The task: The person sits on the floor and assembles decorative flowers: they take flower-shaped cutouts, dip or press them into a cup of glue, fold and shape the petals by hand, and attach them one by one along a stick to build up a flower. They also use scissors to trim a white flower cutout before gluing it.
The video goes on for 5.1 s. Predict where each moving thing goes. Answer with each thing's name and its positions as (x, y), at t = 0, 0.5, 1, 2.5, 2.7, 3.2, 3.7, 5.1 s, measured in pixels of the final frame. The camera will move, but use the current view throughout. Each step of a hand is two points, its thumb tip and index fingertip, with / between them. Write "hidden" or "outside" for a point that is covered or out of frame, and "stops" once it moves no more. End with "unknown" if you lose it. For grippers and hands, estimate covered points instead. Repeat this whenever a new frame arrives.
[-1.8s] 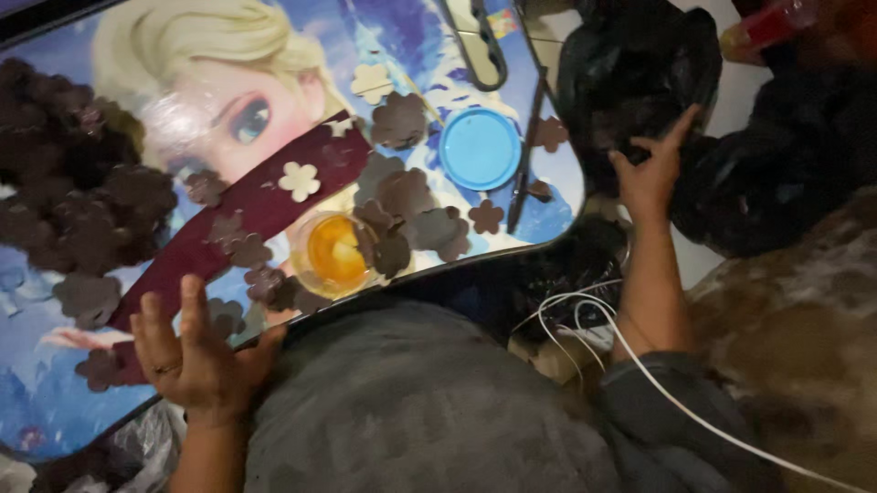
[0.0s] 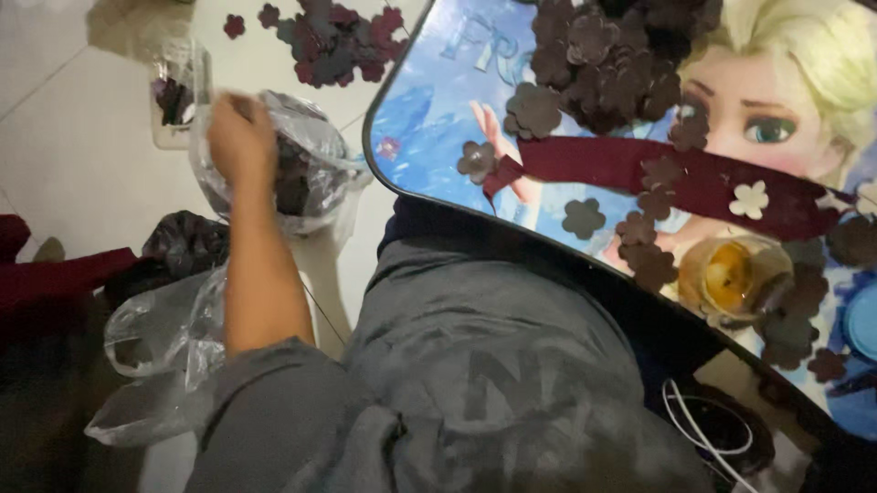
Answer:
bunch of dark flower cutouts: hidden (279, 154) (266, 146) (264, 150) (263, 147) (159, 145) (455, 88) (541, 155)
pile of layered brown flowers: (610, 58) (610, 58) (610, 58) (610, 58) (610, 58) (610, 58) (610, 58) (627, 51)
left hand: (261, 89)/(241, 90) (326, 161)/(253, 112) (272, 152)/(246, 119) (273, 154)/(268, 132) (258, 156)/(260, 133) (160, 149)/(162, 130) (400, 79)/(445, 42) (567, 71)/(591, 0)

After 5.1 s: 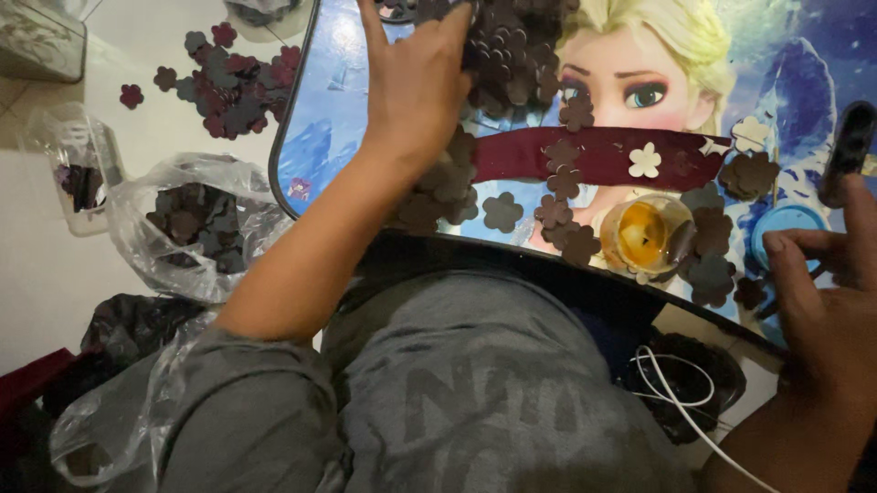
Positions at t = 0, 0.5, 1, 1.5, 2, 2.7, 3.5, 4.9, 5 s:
white cable: (666, 386) (666, 386) (666, 386) (723, 454) (876, 415) (823, 434) stops
left hand: (464, 75)/(466, 7) (487, 59)/outside (571, 227)/(557, 217) (663, 465)/(734, 437) (857, 433)/(867, 423) (690, 337)/(725, 313) (546, 142)/(552, 124) (572, 130)/(564, 104) (572, 129)/(564, 105)
right hand: (772, 255)/(848, 206) (801, 269)/(852, 236) (815, 280)/(844, 230) (873, 179)/(859, 180) outside (839, 347)/outside (615, 265)/(661, 221) (615, 322)/(653, 289) (656, 334)/(668, 287)

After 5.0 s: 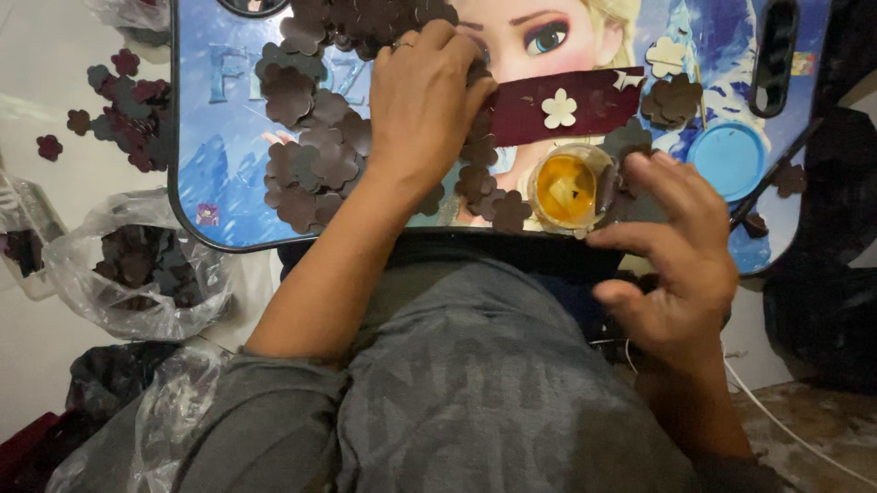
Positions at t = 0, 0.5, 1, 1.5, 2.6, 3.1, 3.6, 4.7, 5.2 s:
small brown flower cutout with white back: (478, 71) (482, 118) (487, 170) (492, 229) (495, 244) (493, 304) (502, 302) (503, 276) (496, 274)
left hand: (489, 85)/(474, 61) (469, 77)/(475, 55) (464, 66)/(474, 42) (476, 218)/(484, 172) (480, 231)/(477, 162) (479, 282)/(483, 264) (495, 282)/(497, 265) (287, 187)/(276, 179) (363, 216)/(332, 183)
right hand: (585, 289)/(602, 234) (621, 295)/(601, 232) (609, 276)/(602, 220) (552, 264)/(523, 240) (568, 249)/(548, 230) (519, 313)/(556, 269) (528, 308)/(564, 256) (531, 282)/(561, 235) (525, 282)/(548, 235)

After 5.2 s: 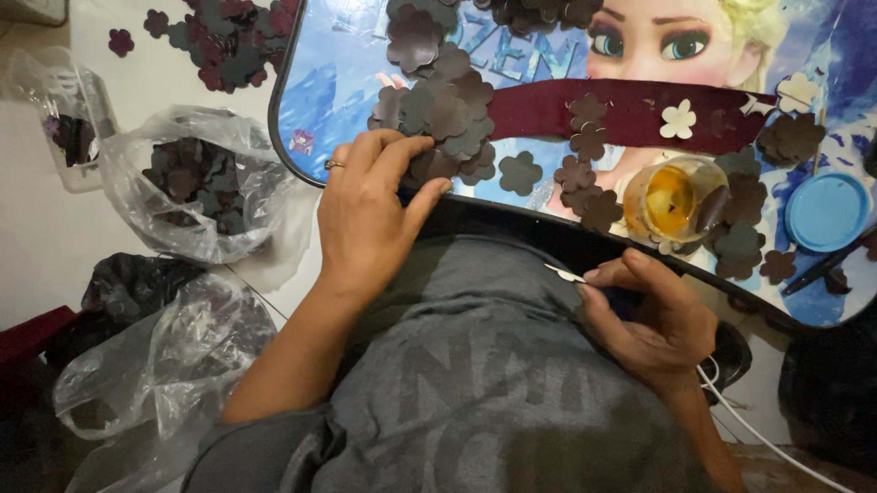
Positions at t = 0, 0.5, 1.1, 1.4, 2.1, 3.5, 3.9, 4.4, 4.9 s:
small brown flower cutout with white back: (565, 274) (560, 274) (560, 273) (570, 270) (587, 270) (568, 279) (577, 268) (568, 260) (575, 261)
large dark brown flower cutout: (433, 166) (429, 163) (462, 183) (479, 194) (577, 258) (572, 266) (575, 259) stops
left hand: (443, 185)/(424, 144) (443, 181)/(419, 131) (427, 171)/(437, 124) (485, 189)/(499, 147) (559, 251)/(579, 187) (544, 236)/(554, 172) (561, 266)/(551, 168) (553, 258)/(538, 152) (552, 246)/(536, 157)
right hand: (585, 289)/(634, 246) (579, 288)/(627, 245) (581, 287)/(629, 243) (596, 283)/(654, 213) (616, 274)/(649, 189) (593, 277)/(626, 191) (592, 273)/(627, 187) (605, 266)/(647, 187) (591, 269)/(630, 190)

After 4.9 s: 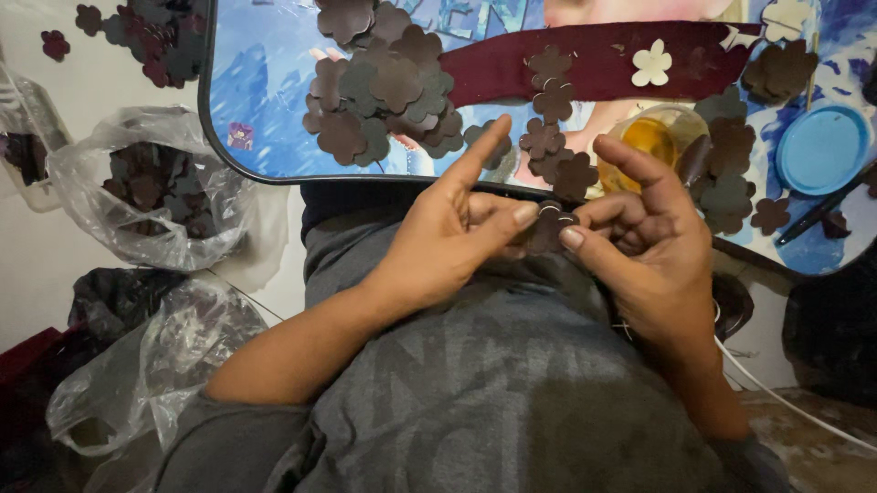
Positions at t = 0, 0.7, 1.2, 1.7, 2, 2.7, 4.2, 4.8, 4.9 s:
small brown flower cutout with white back: (552, 101) (552, 101) (552, 101) (552, 101) (552, 101) (566, 96) (582, 210) stops
left hand: (525, 216)/(502, 121) (539, 250)/(509, 123) (538, 259)/(534, 122) outside (547, 73)/(557, 17) (556, 101)/(559, 81) (563, 204)/(562, 97) (557, 197)/(551, 87) (557, 197)/(550, 90)
right hand: (570, 236)/(605, 145) (569, 240)/(602, 146) (573, 241)/(610, 149) (664, 213)/(689, 170) (714, 212)/(755, 172) (612, 203)/(665, 172) (617, 233)/(596, 209) (622, 242)/(602, 214) (646, 232)/(631, 208)

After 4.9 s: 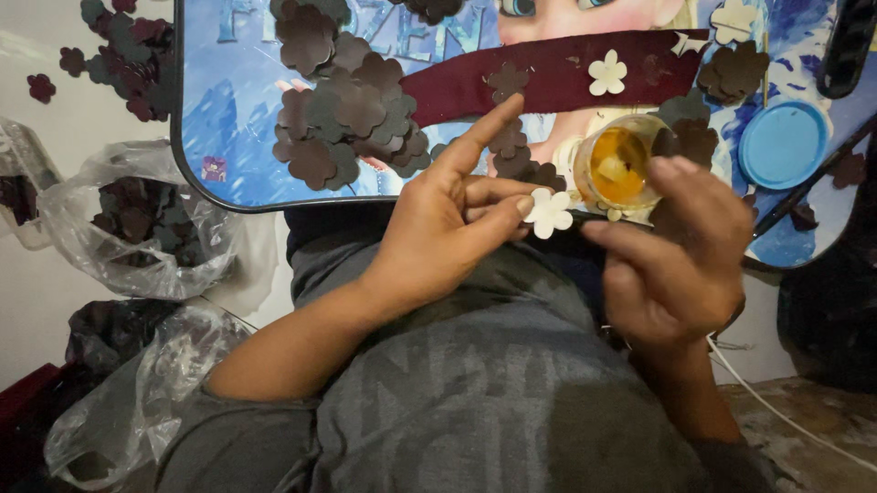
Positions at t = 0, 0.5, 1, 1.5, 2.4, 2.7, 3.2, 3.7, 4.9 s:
small brown flower cutout with white back: (548, 212) (559, 266) (583, 249) (589, 229) (565, 221) (561, 213) (554, 213) (554, 209) (550, 223)
large dark gray flower cutout: (448, 157) (448, 157) (448, 157) (481, 178) (538, 215) (539, 213) (544, 211) (546, 208) (544, 219)
left hand: (525, 206)/(512, 103) (541, 251)/(561, 182) (494, 233)/(490, 217) (473, 212)/(481, 190) (519, 210)/(532, 144) (520, 207)/(531, 143) (520, 206)/(534, 142) (537, 232)/(530, 138) (534, 228)/(538, 150)
right hand: (615, 235)/(596, 213) (576, 262)/(620, 213) (604, 256)/(647, 214) (618, 234)/(656, 194) (596, 221)/(623, 165) (597, 217)/(630, 165) (589, 213)/(625, 163) (586, 215)/(619, 160) (580, 227)/(625, 151)

